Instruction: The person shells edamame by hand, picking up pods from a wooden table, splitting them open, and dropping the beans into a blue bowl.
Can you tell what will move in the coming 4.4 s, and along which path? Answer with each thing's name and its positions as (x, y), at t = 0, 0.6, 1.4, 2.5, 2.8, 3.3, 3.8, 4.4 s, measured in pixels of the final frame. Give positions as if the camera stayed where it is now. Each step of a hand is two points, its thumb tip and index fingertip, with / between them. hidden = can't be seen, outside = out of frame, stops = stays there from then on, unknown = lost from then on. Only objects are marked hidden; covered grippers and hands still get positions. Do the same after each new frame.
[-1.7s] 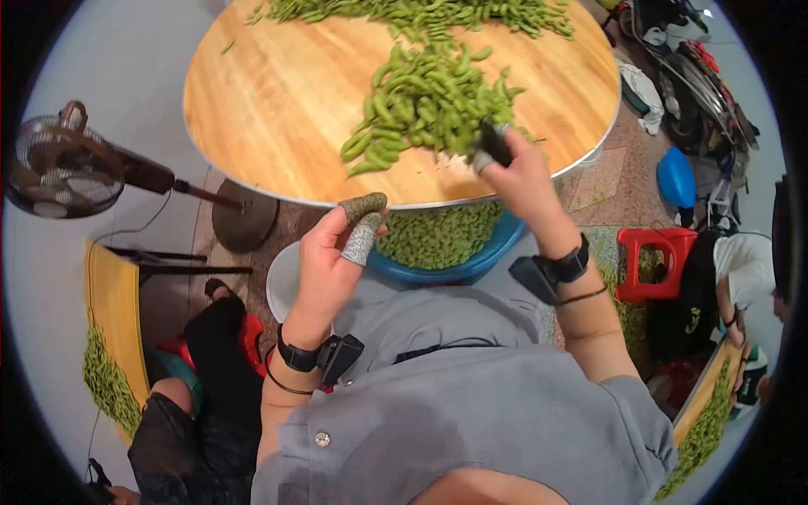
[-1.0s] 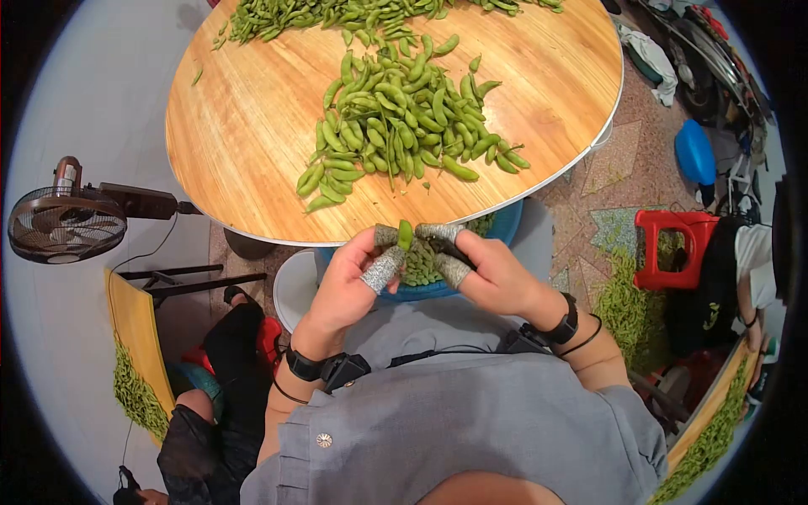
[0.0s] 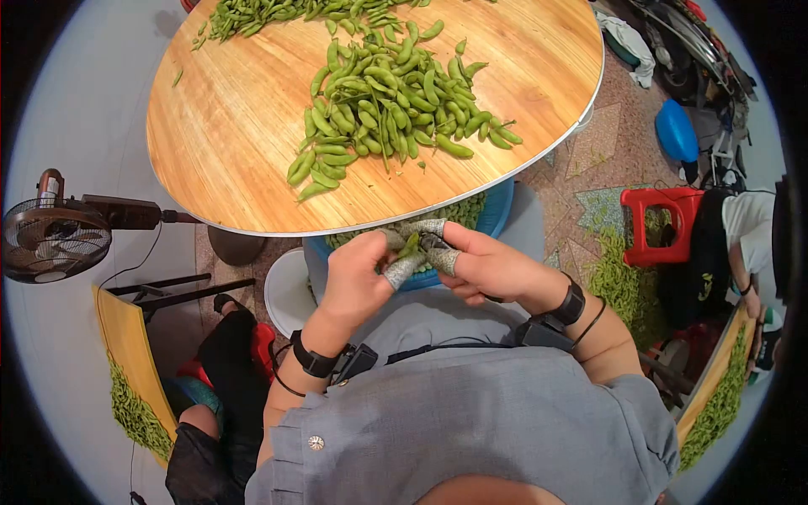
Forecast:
small black knife: (436, 244) (449, 235) (450, 235) (433, 246) (432, 241) (477, 165) (429, 253) (420, 254)
green edamame pod: (410, 245) (407, 241) (421, 255) (409, 260) (410, 275) (308, 288) hidden hidden
plump green edamame pod: (454, 148) (454, 148) (454, 148) (454, 148) (454, 148) (450, 147) (392, 231) (393, 242)
left hand: (407, 257)/(397, 246) (401, 261)/(389, 261) (408, 265)/(415, 266) (391, 276)/(394, 278) (404, 276)/(410, 281) (297, 296)/(291, 292) (394, 256)/(408, 252) (387, 263)/(381, 259)
right hand: (444, 265)/(415, 249) (433, 248)/(426, 233) (443, 260)/(439, 257) (431, 257)/(438, 243) (415, 263)/(412, 256) (472, 177)/(477, 159) (416, 261)/(412, 233) (420, 270)/(397, 236)

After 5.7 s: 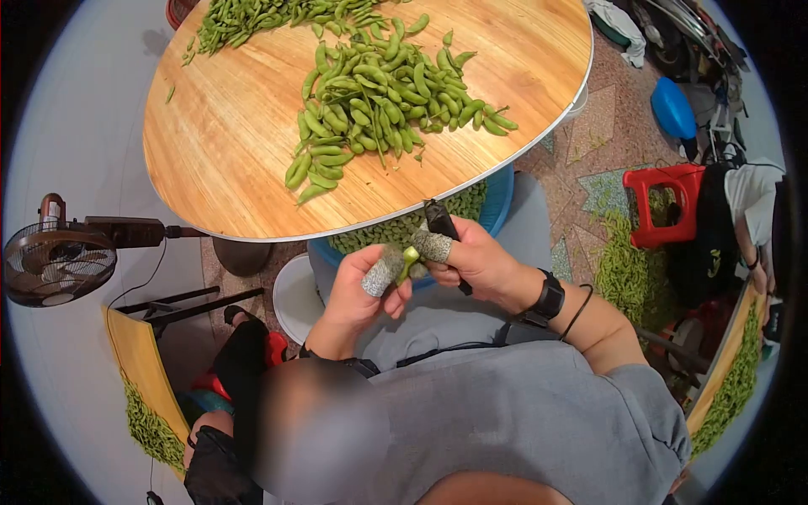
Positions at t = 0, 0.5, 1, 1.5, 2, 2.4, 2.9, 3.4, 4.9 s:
small black knife: (442, 225) (421, 234) (417, 236) (436, 251) (489, 229) (447, 252) (426, 262) (420, 259) (437, 259)
plump green edamame pod: (408, 261) (413, 270) (398, 258) (411, 263) (400, 257) (403, 261) (399, 248) (396, 247) (405, 263)
left hand: (396, 262)/(409, 266) (409, 294)/(402, 278) (400, 273)/(388, 273) (394, 266)/(402, 270) (381, 273)/(387, 256) (397, 274)/(398, 245) (393, 269)/(404, 264) (394, 267)/(399, 257) (391, 277)/(402, 281)
right hand: (423, 237)/(418, 245) (410, 251)/(420, 261) (402, 257)/(408, 267) (424, 271)/(436, 254) (467, 247)/(467, 231) (436, 271)/(426, 249) (418, 276)/(423, 264) (424, 280)/(407, 252) (419, 281)/(427, 263)

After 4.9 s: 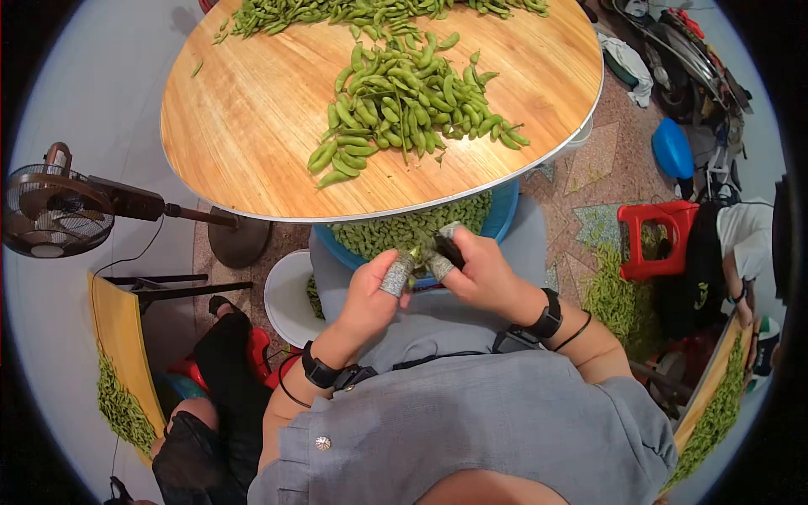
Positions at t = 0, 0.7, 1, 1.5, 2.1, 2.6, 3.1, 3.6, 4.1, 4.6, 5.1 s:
small black knife: (449, 251) (450, 230) (455, 213) (441, 139) (436, 200) (433, 206) (430, 208) (448, 203) (423, 242) (434, 206) (430, 154)
plump green edamame pod: (415, 255) (399, 248) (391, 250) hidden hidden hidden hidden hidden hidden hidden hidden
green edamame pod: hidden hidden hidden hidden (399, 184) (406, 201) (406, 205) (428, 226) (411, 245) (293, 291) hidden
left hand: (402, 267)/(412, 272) (394, 261)/(403, 258) (390, 264)/(387, 259) (297, 289)/(283, 276) (395, 212)/(405, 213) (399, 231)/(394, 221) (402, 231)/(390, 216) (407, 251)/(415, 254) (396, 278)/(406, 276) (288, 305)/(287, 297) (382, 227)/(393, 213)
right hand: (431, 270)/(440, 254) (441, 244)/(444, 224) (439, 228)/(444, 212) (435, 147)/(437, 131) (439, 219)/(418, 191) (435, 221)/(407, 196) (435, 222)/(410, 211) (434, 227)/(436, 199) (424, 260)/(434, 237) (438, 220)/(431, 203) (435, 177)/(449, 160)

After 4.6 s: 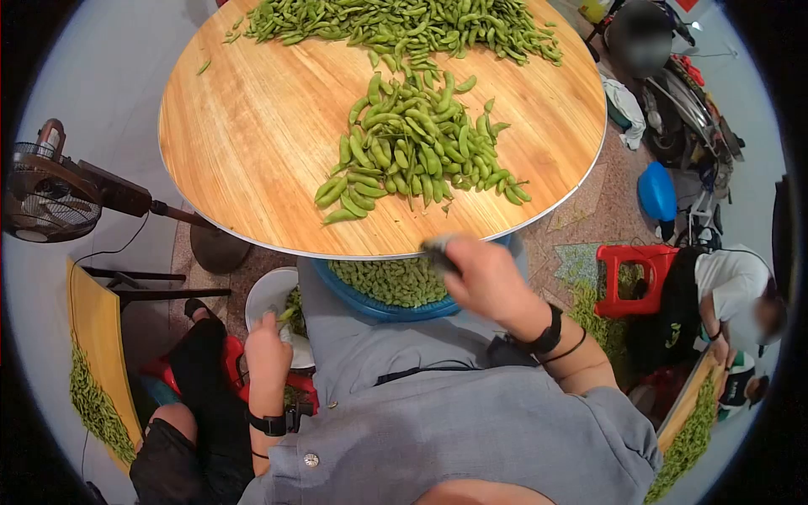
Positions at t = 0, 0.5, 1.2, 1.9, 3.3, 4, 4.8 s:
small black knife: (441, 259) (441, 206) (451, 244) (444, 253) (462, 267) (430, 286) (382, 232)
green edamame pod: hidden hidden (397, 231) (403, 232) (423, 275) (407, 291) (381, 292)
small green edamame pod: hidden hidden hidden (384, 226) (384, 226) (384, 226) (383, 269)
left hand: (280, 331)/(279, 322) (391, 276)/(402, 263) (403, 250)/(408, 236) (404, 255)/(411, 256) (410, 295)/(414, 304) (397, 304)/(392, 306) (365, 291)/(373, 288)
right hand: (443, 272)/(438, 256) (443, 229)/(458, 214) (455, 264)/(438, 236) (448, 266)/(428, 235) (449, 288)/(435, 281) (423, 297)/(423, 282) (393, 247)/(397, 233)

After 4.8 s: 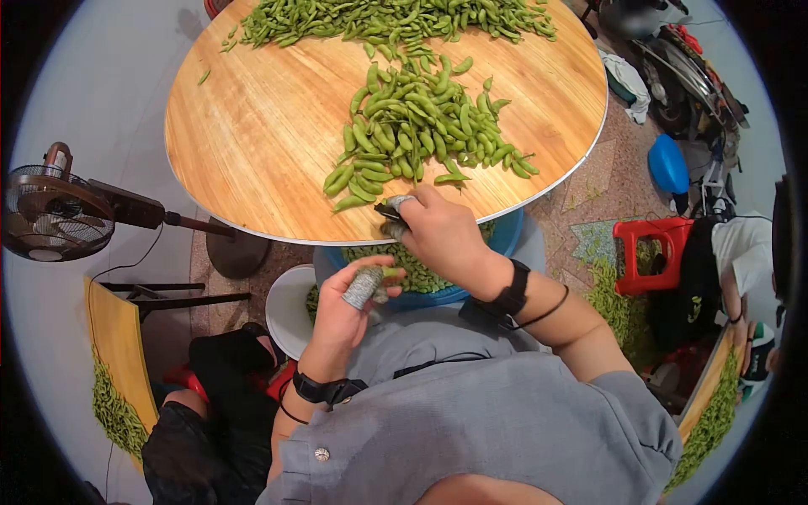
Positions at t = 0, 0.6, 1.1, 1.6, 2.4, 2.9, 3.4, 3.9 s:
small black knife: (391, 213) (473, 188) (465, 223) (445, 231) (453, 251) (450, 261) (456, 266) (450, 270)
green edamame pod: (394, 273) (400, 292) hidden hidden hidden hidden hidden hidden
small green edamame pod: (396, 251) (398, 283) hidden hidden hidden hidden hidden hidden
slender green edamame pod: (451, 179) (451, 179) (423, 238) (406, 275) (424, 251) (422, 267) (422, 266) (419, 276)
left hand: (378, 272)/(386, 269) (394, 260)/(405, 254) (420, 255)/(432, 252) (430, 266)/(435, 256) (421, 263)/(423, 251) (427, 274)/(425, 264) (416, 283)/(421, 280) (406, 292)/(406, 291)
right hand: (403, 228)/(405, 213) (464, 200)/(466, 184) (444, 246)/(440, 238) (435, 247)/(437, 242) (451, 259)/(433, 235) (455, 279)/(435, 269) (453, 280)/(434, 266) (451, 281)/(453, 263)

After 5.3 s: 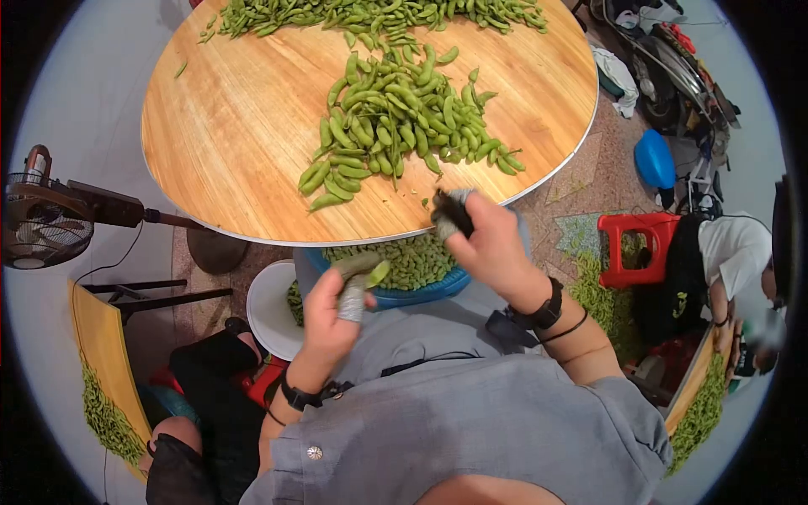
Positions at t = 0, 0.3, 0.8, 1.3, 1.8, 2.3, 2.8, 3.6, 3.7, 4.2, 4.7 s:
small black knife: (453, 212) (445, 175) (435, 259) (394, 215) (378, 196) (400, 250) (326, 206) (405, 258) (404, 258) (398, 260) (413, 254)
slender green edamame pod: (377, 273) (284, 311) hidden hidden hidden hidden hidden hidden hidden hidden hidden
short green edamame pod: (432, 163) (432, 163) (399, 246) (302, 292) hidden hidden hidden hidden hidden hidden hidden
thin green edamame pod: hidden hidden hidden hidden (350, 199) (374, 263) hidden hidden hidden hidden hidden
curved green edamame pod: (326, 201) (326, 201) (326, 201) (326, 201) (326, 201) (326, 201) (312, 207) (372, 242) (376, 244) (376, 257) (383, 246)
left hand: (365, 290)/(374, 263) (286, 331)/(275, 313) (396, 263)/(406, 250) (313, 317)/(308, 299) (329, 270)/(323, 250) (369, 277)/(380, 284) (267, 342)/(265, 328) (364, 269)/(374, 264) (370, 272)/(377, 267) (374, 281)/(371, 273) (378, 273)/(387, 275)
right hand: (444, 230)/(447, 211) (444, 187)/(454, 173) (422, 272)/(422, 242) (391, 226)/(390, 207) (378, 207)/(381, 193) (398, 262)/(391, 246) (346, 215)/(331, 198) (409, 280)/(393, 263) (409, 280)/(395, 264) (398, 275)/(379, 269) (416, 270)/(389, 257)

